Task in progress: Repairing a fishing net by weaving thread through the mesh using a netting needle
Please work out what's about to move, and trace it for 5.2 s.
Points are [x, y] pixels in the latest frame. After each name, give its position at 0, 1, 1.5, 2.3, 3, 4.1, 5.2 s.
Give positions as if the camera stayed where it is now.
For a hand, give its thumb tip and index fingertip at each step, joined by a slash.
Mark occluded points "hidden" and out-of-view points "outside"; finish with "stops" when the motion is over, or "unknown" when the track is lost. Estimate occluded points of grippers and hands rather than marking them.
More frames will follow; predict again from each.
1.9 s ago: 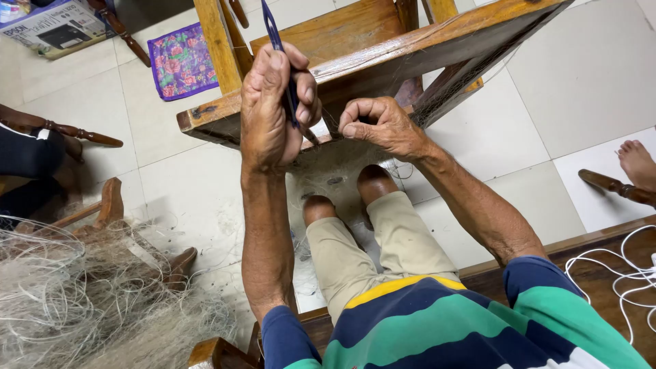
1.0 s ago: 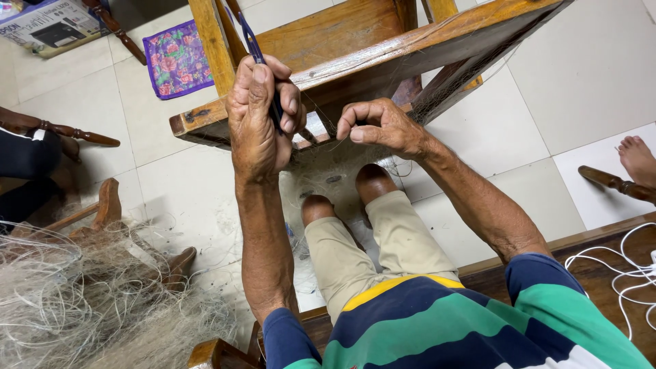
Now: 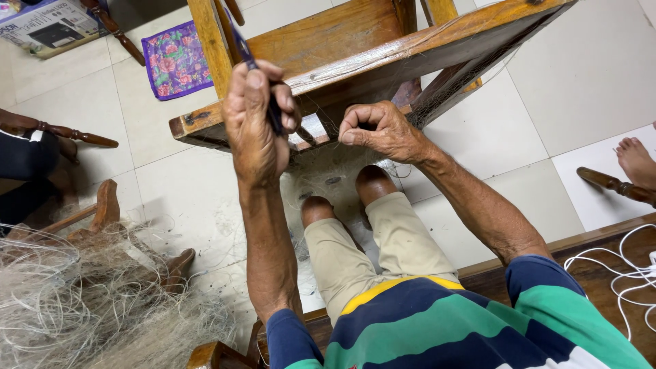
blue netting needle: [257, 77] [271, 205] [260, 225] [317, 121] [338, 99] [383, 134] [482, 246]
thin nylon fishing net mesh: [333, 130] [339, 119] [338, 128] [357, 118] [359, 119] [365, 114] [349, 125]
left hand: [255, 77]/[274, 75] [280, 202]/[279, 189] [266, 232]/[256, 210] [305, 126]/[306, 119] [331, 94]/[331, 95] [382, 131]/[388, 110] [495, 249]/[498, 250]
right hand: [341, 137]/[345, 140] [353, 111]/[357, 117] [353, 129]/[358, 137] [366, 112]/[373, 118] [373, 110]/[372, 114] [366, 116]/[366, 119] [362, 127]/[363, 132]

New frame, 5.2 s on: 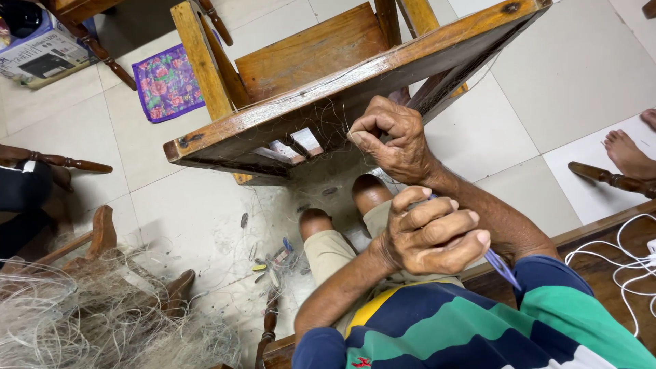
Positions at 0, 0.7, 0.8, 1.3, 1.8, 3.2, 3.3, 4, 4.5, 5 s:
blue netting needle: [472, 238] [353, 179] [354, 178] [335, 146] [389, 169] [469, 276] [468, 271] [476, 277] [354, 231] [329, 133]
left hand: [483, 241]/[486, 241] [353, 176]/[352, 170] [353, 175]/[352, 169] [335, 150]/[329, 137] [391, 152]/[395, 159] [478, 273]/[485, 268] [473, 272]/[482, 262] [473, 269]/[490, 271] [363, 230]/[369, 217] [332, 135]/[330, 129]
right hand: [348, 132]/[350, 137] [349, 134]/[352, 139] [349, 133]/[354, 137] [349, 133]/[353, 140] [353, 134]/[354, 138] [355, 129]/[359, 138] stops

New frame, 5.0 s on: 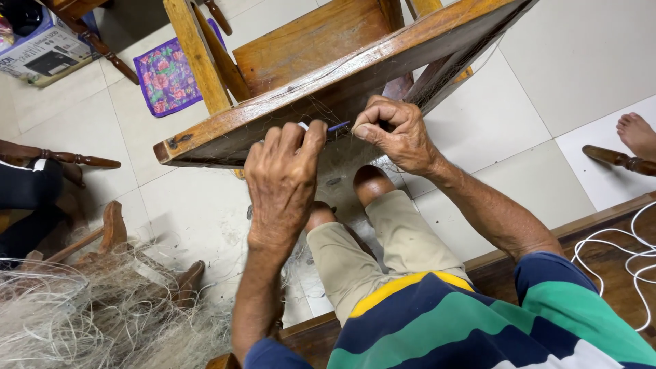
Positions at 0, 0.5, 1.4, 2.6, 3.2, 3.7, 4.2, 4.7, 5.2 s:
blue netting needle: [320, 131] [356, 224] [422, 204] [331, 111] [329, 117] [353, 131] [370, 139] [465, 255] [431, 277]
thin nylon fishing net mesh: [340, 123] [344, 117] [345, 121] [351, 124] [350, 130] [354, 141] [342, 107] [341, 127] [342, 127]
left hand: [323, 134]/[320, 127] [364, 224]/[367, 217] [428, 203]/[433, 197] [328, 106]/[329, 114] [329, 114]/[330, 121] [335, 129]/[350, 126] [382, 142]/[371, 131] [481, 249]/[479, 252] [437, 273]/[442, 267]
right hand: [353, 127]/[355, 132] [359, 112]/[360, 117] [360, 105]/[357, 116] [363, 119]/[361, 123] [361, 117]/[357, 122] [353, 127]/[353, 126] [352, 131]/[353, 128] [352, 130]/[351, 135] [358, 132]/[357, 137]

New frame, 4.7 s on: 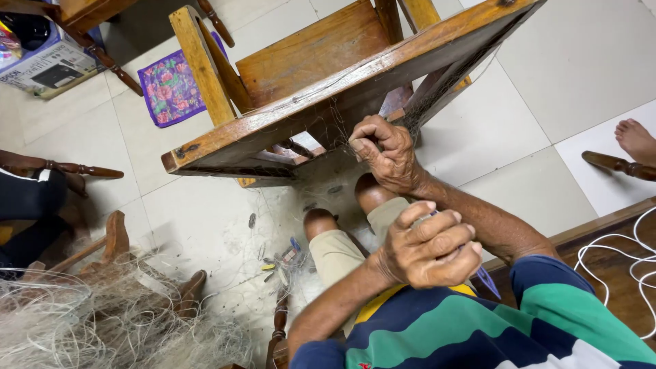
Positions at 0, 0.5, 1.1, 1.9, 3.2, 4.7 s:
blue netting needle: [466, 256] [433, 280] [433, 288] [347, 191] [365, 185] [334, 144]
left hand: [482, 250]/[480, 254] [438, 276]/[444, 270] [450, 290]/[457, 285] [354, 179]/[342, 161] [372, 174]/[369, 167] [343, 141]/[347, 144]
right hand: [352, 136]/[352, 141] [359, 138]/[358, 143] [363, 134]/[363, 138] [364, 131]/[363, 136] [361, 145]/[363, 149] [386, 139]/[369, 120]

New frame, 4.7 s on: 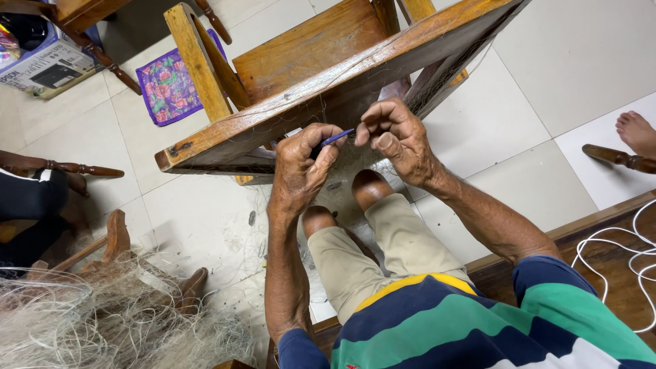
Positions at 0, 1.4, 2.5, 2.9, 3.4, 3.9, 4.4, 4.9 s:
left hand: [337, 139]/[341, 142] [340, 141]/[343, 146] [342, 143]/[345, 145] [336, 133]/[342, 131] [332, 130]/[341, 119] [332, 131]/[337, 130] [338, 133]/[342, 132] [349, 138]/[351, 135]
right hand: [380, 136]/[364, 117] [357, 147]/[359, 149] [363, 146]/[366, 153] [366, 142]/[369, 144] [369, 134]/[371, 140] [375, 119]/[375, 129] [358, 147]/[360, 122] [355, 138]/[358, 135]

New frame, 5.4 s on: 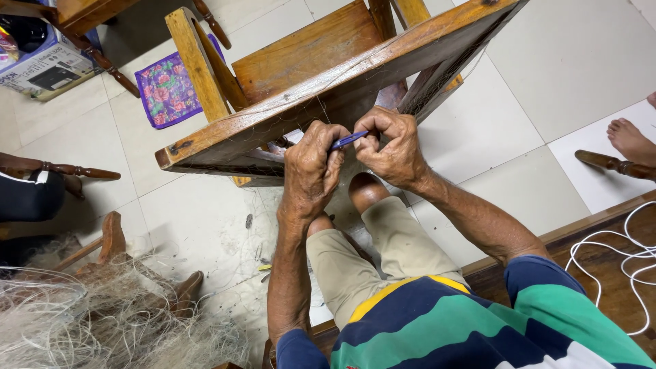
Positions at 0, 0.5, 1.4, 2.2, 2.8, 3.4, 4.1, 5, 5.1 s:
blue netting needle: [340, 142] [334, 142] [334, 234] [400, 348] [405, 311] [414, 268] [420, 210] [493, 205] [528, 199]
thin nylon fishing net mesh: [348, 146] [349, 144] [350, 122] [351, 124] [336, 128] stops
left hand: [345, 141]/[347, 139] [339, 139]/[343, 140] [356, 231]/[361, 213] [432, 357]/[446, 360] [418, 317]/[432, 321] [412, 278]/[420, 272] [417, 227]/[419, 226] [309, 82]/[308, 72] [307, 81]/[307, 71]
right hand: [356, 137]/[355, 138] [357, 136]/[360, 139] [388, 116]/[365, 110] [379, 120]/[369, 107] [365, 137]/[353, 125] [365, 48]/[363, 45] [424, 222]/[405, 208] [491, 215]/[469, 198] [519, 211]/[504, 191]

